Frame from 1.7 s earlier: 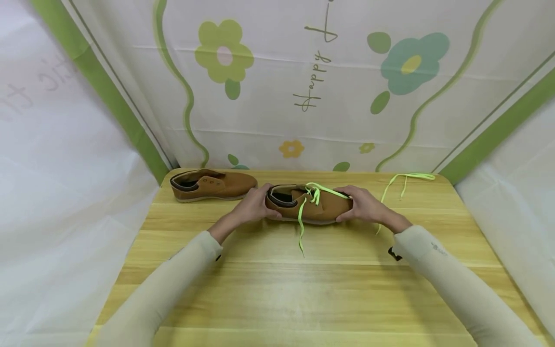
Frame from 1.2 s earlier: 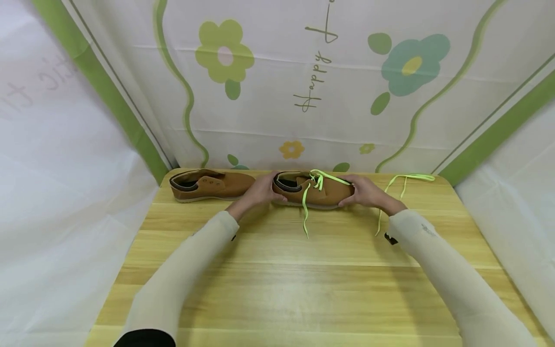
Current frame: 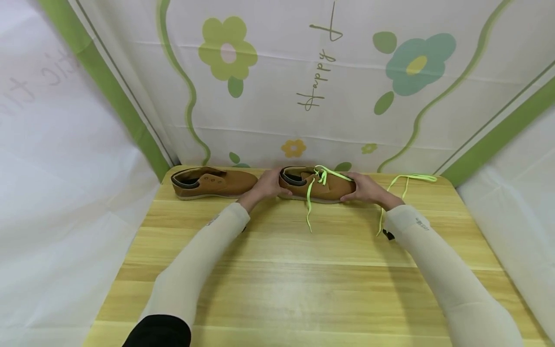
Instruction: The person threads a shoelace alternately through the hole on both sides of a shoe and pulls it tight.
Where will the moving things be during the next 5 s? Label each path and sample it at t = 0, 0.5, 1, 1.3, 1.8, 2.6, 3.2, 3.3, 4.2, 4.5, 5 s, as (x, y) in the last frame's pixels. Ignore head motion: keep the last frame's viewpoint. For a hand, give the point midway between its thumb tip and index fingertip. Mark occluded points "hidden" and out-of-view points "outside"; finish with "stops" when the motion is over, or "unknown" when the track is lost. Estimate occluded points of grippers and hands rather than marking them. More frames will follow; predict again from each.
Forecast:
brown leather shoe: (214, 183) (214, 183) (214, 183) (214, 183) (214, 183) (216, 182) (216, 184) (216, 186) (220, 193) (233, 197) (265, 207)
left hand: (289, 181) (275, 177) (240, 173) (218, 174) (185, 174) (177, 188) (184, 190) (185, 191) (184, 199) (195, 204) (226, 213)
right hand: (340, 187) (333, 180) (299, 181) (274, 189) (254, 189) (248, 182) (247, 184) (249, 184) (256, 191) (271, 196) (304, 207)

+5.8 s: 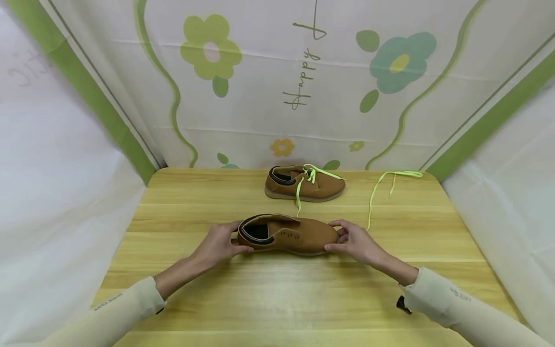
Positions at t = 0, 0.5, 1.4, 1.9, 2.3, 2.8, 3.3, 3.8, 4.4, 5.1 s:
neon green shoelace: (395, 174) (395, 174) (395, 174) (395, 174) (394, 175) (390, 188) (386, 204) (380, 210) (378, 213) (377, 216)
left hand: (251, 239) (252, 249) (255, 240) (270, 237) (283, 242) (291, 244) stops
right hand: (327, 237) (327, 243) (350, 237) (370, 229) (370, 231) (359, 231) (330, 249) (313, 257) (307, 255) (303, 251)

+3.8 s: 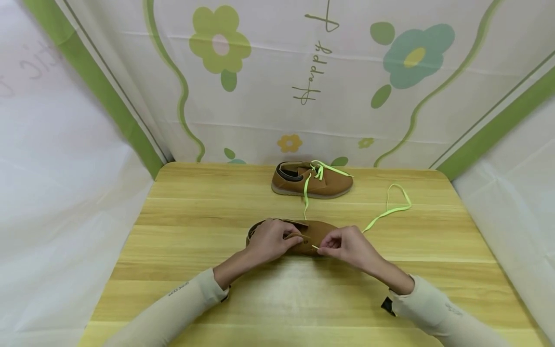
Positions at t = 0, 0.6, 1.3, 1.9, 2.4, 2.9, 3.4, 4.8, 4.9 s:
neon green shoelace: (391, 209) (389, 212) (388, 215) (388, 215) (383, 220) (372, 232) (343, 252) (349, 227) (349, 227)
right hand: (321, 255) (314, 253) (310, 249) (305, 249) (305, 247) (326, 230) (360, 209) (410, 188) (407, 187)

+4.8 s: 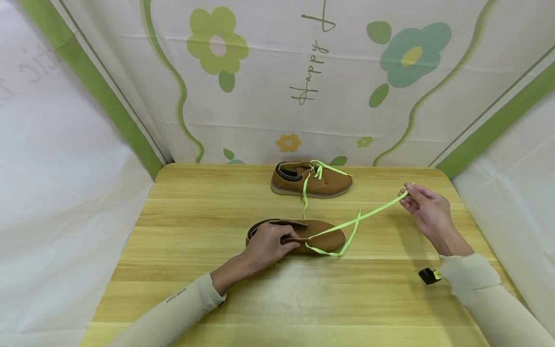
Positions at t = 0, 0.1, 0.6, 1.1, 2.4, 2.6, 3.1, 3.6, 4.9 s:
neon green shoelace: (348, 227) (348, 226) (344, 232) (339, 234) (330, 251) stops
left hand: (300, 246) (301, 246) (298, 223) (300, 223) (297, 215) (296, 216) (296, 217) (297, 219) (294, 222)
right hand: (409, 186) (405, 186) (373, 196) (352, 215) (313, 228) (310, 229) (307, 226) (305, 221) (304, 222)

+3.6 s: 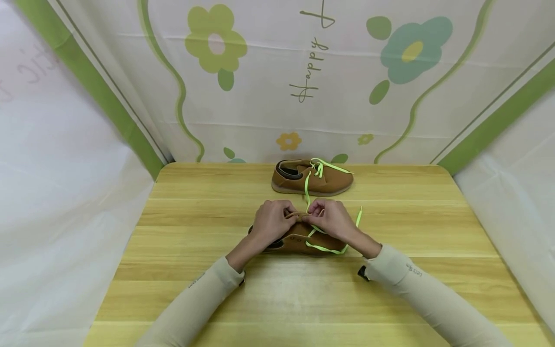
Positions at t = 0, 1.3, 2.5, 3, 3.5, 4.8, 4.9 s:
neon green shoelace: (330, 250) (328, 249) (320, 247) (320, 247) (320, 247) (328, 249) (328, 249)
left hand: (298, 218) (295, 220) (298, 219) (298, 219) (298, 220) (294, 233) (295, 235)
right hand: (306, 219) (305, 220) (388, 185) (398, 192) (398, 192) (363, 199) (361, 202)

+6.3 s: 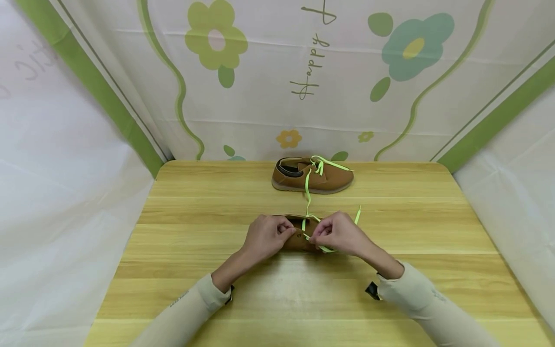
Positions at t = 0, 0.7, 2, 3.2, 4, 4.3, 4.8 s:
neon green shoelace: (326, 249) (317, 251) (313, 247) (315, 240) stops
right hand: (314, 245) (305, 247) (299, 242) (318, 220) (356, 195) (365, 188) (374, 176)

